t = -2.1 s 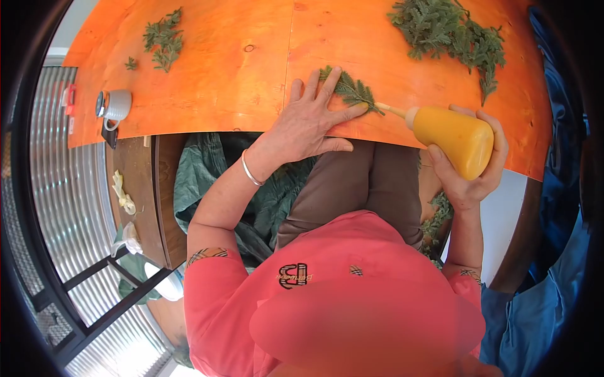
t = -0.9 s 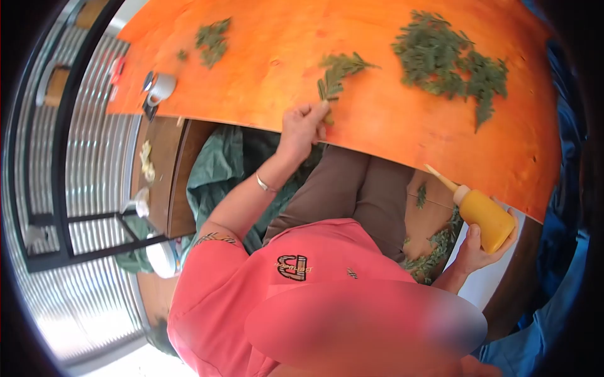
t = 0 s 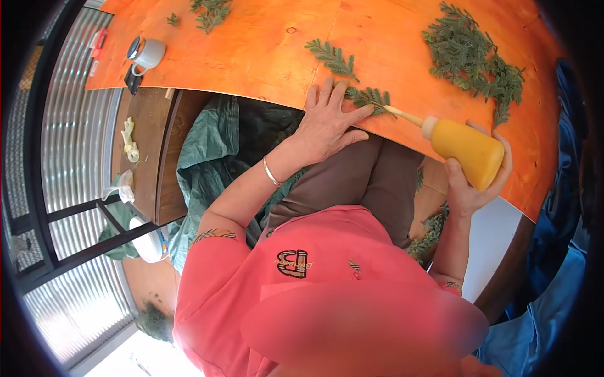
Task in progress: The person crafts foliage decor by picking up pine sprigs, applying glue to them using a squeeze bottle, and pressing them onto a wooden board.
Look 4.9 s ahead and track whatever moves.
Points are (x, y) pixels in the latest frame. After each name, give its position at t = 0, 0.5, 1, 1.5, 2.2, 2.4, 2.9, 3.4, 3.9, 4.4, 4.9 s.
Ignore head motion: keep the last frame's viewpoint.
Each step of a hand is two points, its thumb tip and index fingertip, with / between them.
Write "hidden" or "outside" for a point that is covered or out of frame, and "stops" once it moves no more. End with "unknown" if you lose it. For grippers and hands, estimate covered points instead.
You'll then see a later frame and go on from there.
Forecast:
yellow squeeze glue bottle: (464, 150) (440, 124) (468, 145) (455, 137) (501, 175) (497, 167) (480, 153) (471, 150) (420, 173) (434, 166) (470, 153)
green pine sprig: (369, 99) (366, 98) (371, 99) (370, 99) (307, 141) (278, 146) (273, 164) (263, 169) (276, 165) (266, 168) hidden
left hand: (363, 134)/(369, 107) (361, 134)/(367, 107) (362, 132)/(368, 106) (360, 128)/(368, 107) (291, 151)/(300, 143) (261, 153)/(266, 147) (255, 173)/(246, 167) (247, 180)/(233, 178) (259, 179)/(246, 174) (246, 183)/(235, 174) (304, 81)/(308, 62)
right hand: (445, 156)/(496, 132) (422, 130)/(467, 100) (452, 147)/(496, 123) (437, 140)/(485, 116) (496, 176)/(520, 161) (502, 176)/(513, 154) (494, 166)/(492, 137) (487, 170)/(483, 127) (416, 208)/(451, 130) (433, 188)/(459, 130) (481, 167)/(486, 136)

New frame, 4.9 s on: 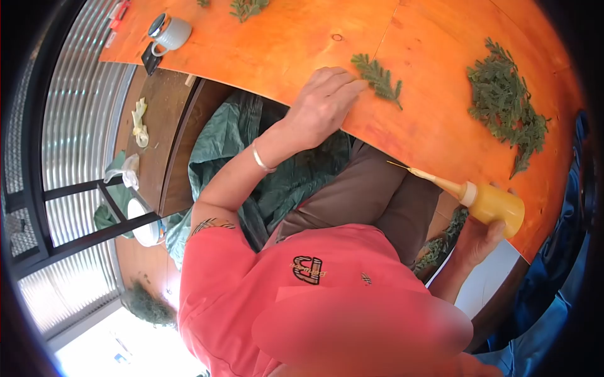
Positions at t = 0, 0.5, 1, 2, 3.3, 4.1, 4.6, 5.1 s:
yellow squeeze glue bottle: (494, 207) (485, 150) (464, 127) (489, 220) (515, 244) (515, 221) (497, 220) (495, 227)
green pine sprig: (378, 79) (397, 100) (391, 101) (375, 110) hidden hidden hidden hidden
left hand: (352, 102)/(362, 84) (388, 140)/(398, 110) (388, 139)/(394, 105) (362, 128)/(374, 118) (412, 143)/(431, 132) (416, 166)/(430, 132) (414, 179)/(432, 145) (417, 187)/(438, 148)
right hand: (503, 226)/(510, 191) (474, 151)/(515, 136) (444, 131)/(494, 109) (476, 223)/(519, 212) (518, 257)/(528, 237) (503, 228)/(542, 217) (477, 227)/(526, 218) (473, 232)/(524, 226)

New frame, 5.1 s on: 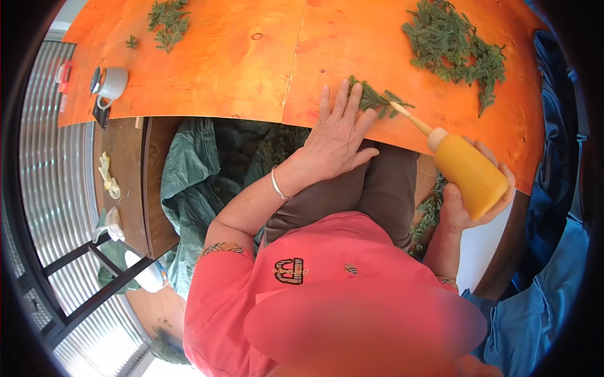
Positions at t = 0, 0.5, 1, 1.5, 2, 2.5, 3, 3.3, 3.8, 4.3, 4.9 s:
yellow squeeze glue bottle: (468, 172) (453, 161) (447, 171) (466, 192) (456, 185) (504, 192) (502, 177) (491, 164) (472, 148) (477, 156) (478, 169)
green pine sprig: (377, 99) (374, 98) (375, 99) (381, 103) (380, 99) (382, 92) (392, 102) (388, 103) (387, 100) (390, 107) (388, 109)
left hand: (376, 156)/(384, 110) (385, 151)/(390, 112) (377, 155)/(396, 122) (371, 157)/(398, 127) (372, 154)/(397, 125) (386, 145)/(390, 91) (372, 109)/(391, 91) (362, 119)/(379, 107) (360, 118)/(377, 107) (370, 128)/(388, 114) (369, 130)/(386, 118)
right hand: (444, 185)/(504, 160) (428, 170)/(486, 146) (419, 176)/(477, 160) (442, 195)/(494, 187) (427, 190)/(484, 178) (500, 202)/(527, 185) (500, 189)/(523, 169) (488, 180)/(512, 151) (457, 162)/(499, 133) (464, 169)/(503, 141) (459, 182)/(504, 153)

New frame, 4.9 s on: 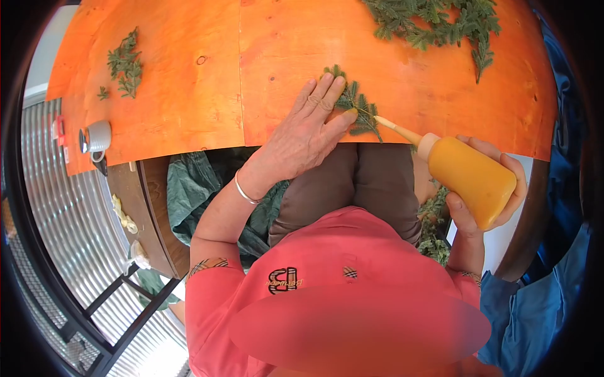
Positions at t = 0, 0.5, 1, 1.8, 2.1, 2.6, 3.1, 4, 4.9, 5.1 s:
yellow squeeze glue bottle: (470, 178) (469, 193) (467, 202) (503, 238) (532, 170) (515, 10) (513, 28) (496, 166) (402, 161) (403, 184)
green pine sprig: (354, 103) (354, 104) (355, 106) (234, 215) hidden hidden hidden hidden hidden hidden
green pine sprig: hidden hidden hidden hidden hidden hidden hidden (292, 126) (311, 106) (315, 108)
large pile of pine sprigs: (434, 19) (434, 19) (434, 19) (434, 19) (434, 19) (418, 2) (420, 35) (384, 18) stops
left hand: (336, 133)/(351, 116) (344, 132)/(350, 116) (344, 128)/(344, 117) (229, 219)/(227, 206) (260, 149)/(251, 122) outside (420, 71)/(420, 40) (305, 169)/(302, 152) (323, 163)/(318, 121) (325, 163)/(317, 120)
right hand: (442, 198)/(508, 151) (437, 210)/(510, 167) (439, 216)/(507, 177) (504, 268)/(518, 217) (546, 189)/(537, 155) unknown

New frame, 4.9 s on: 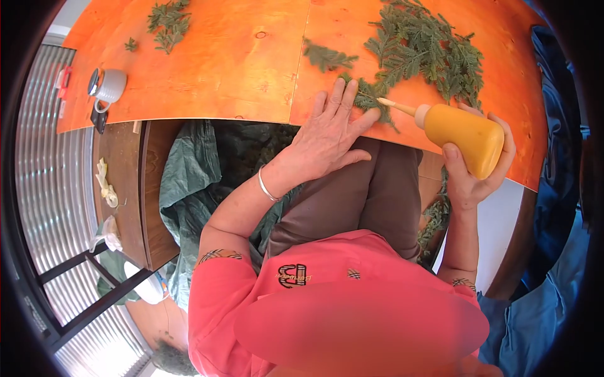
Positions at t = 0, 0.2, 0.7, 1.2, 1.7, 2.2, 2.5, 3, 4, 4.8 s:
yellow squeeze glue bottle: (462, 137) (466, 151) (484, 188) (505, 211) (500, 196) (503, 200) (500, 204) (498, 196) (417, 98) (403, 91)
green pine sprig: (369, 98) (372, 101) (376, 104) (312, 98) hidden hidden hidden hidden hidden hidden
small green pine sprig: (327, 57) (327, 57) (327, 57) (327, 57) (332, 59) (329, 89) (316, 84) (330, 82) (329, 79) (328, 78)
left hand: (365, 155)/(374, 112) (367, 155)/(372, 111) (371, 143)/(373, 114) (295, 116)/(297, 110) (326, 60)/(335, 44) (320, 114)/(326, 94) (305, 100)/(312, 85) (329, 88)/(326, 84) (326, 121)/(336, 86) (325, 119)/(333, 87)
right hand: (442, 143)/(494, 113) (440, 158)/(498, 127) (462, 193)/(515, 170) (502, 219)/(529, 198) (498, 210)/(525, 180) (502, 215)/(524, 182) (498, 221)/(522, 184) (499, 212)/(519, 177) (394, 114)/(454, 69) (376, 106)/(439, 61)

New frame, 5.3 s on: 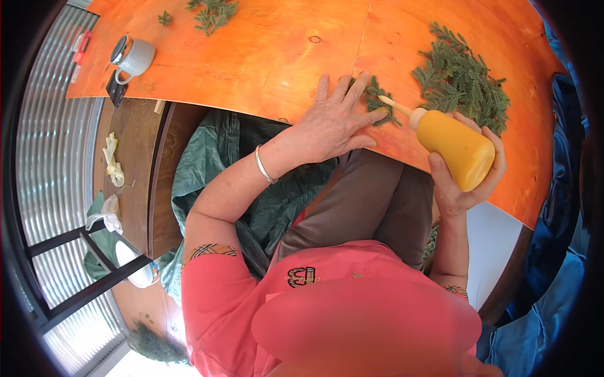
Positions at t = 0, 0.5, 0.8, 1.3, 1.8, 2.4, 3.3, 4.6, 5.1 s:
yellow squeeze glue bottle: (454, 147) (457, 159) (437, 153) (443, 150) (447, 156) (463, 176) (468, 181) (505, 228) (497, 195)
right hand: (425, 152)/(486, 126) (426, 168)/(492, 142) (403, 161)/(465, 134) (410, 156)/(476, 131) (417, 159)/(479, 134) (435, 181)/(496, 158) (441, 185)/(498, 164) (498, 241)/(527, 217) (484, 207)/(523, 177)

